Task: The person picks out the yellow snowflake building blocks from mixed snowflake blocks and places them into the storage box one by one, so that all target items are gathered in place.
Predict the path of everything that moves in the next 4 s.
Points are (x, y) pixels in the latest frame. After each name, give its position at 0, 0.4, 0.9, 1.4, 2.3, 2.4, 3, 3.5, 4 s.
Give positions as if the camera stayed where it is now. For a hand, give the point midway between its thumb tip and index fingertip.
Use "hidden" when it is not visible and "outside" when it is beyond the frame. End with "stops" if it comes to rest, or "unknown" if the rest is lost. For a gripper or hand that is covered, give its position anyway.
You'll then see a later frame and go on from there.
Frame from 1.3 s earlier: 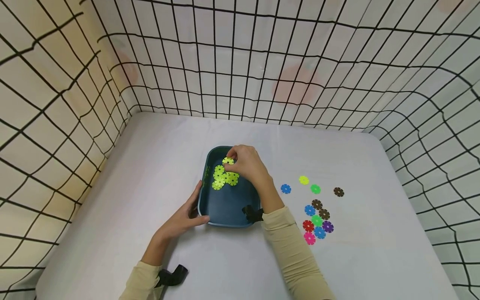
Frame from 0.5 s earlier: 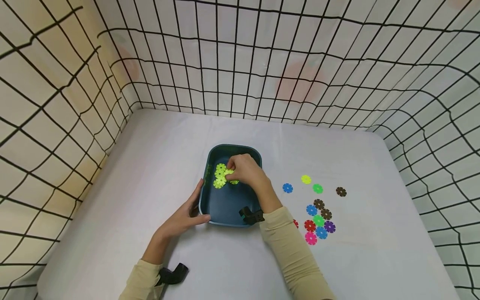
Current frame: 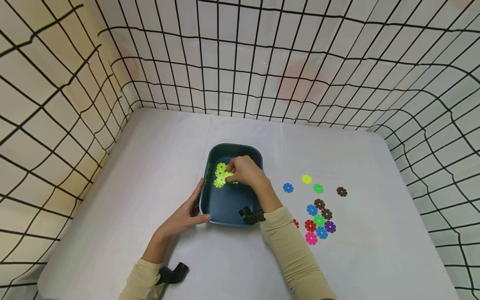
right hand: (230, 176) (229, 177) (229, 176) (230, 167) (270, 162) (277, 162) (309, 171) (311, 179) (310, 179)

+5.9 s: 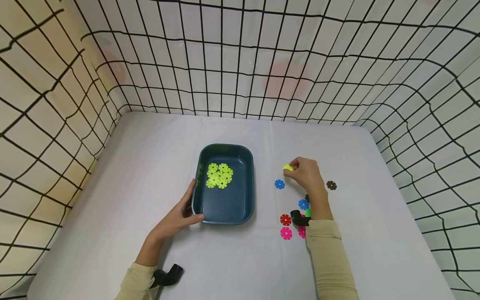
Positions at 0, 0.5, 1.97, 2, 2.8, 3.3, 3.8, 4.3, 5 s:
yellow snowflake block: (288, 168) (276, 164) (229, 157) (229, 157) (214, 165) (210, 172) (210, 178) (208, 182) (209, 183)
right hand: (290, 170) (279, 164) (232, 159) (231, 159) (217, 165) (213, 172) (213, 177) (212, 178) (211, 171)

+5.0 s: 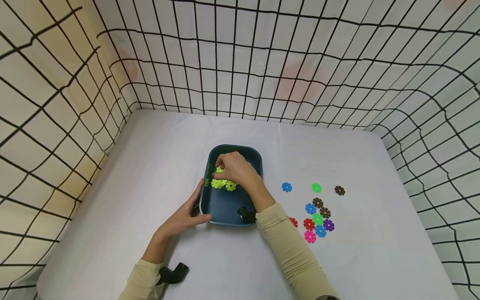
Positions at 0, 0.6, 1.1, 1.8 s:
right hand: (219, 171) (239, 163) (274, 166) (310, 172)

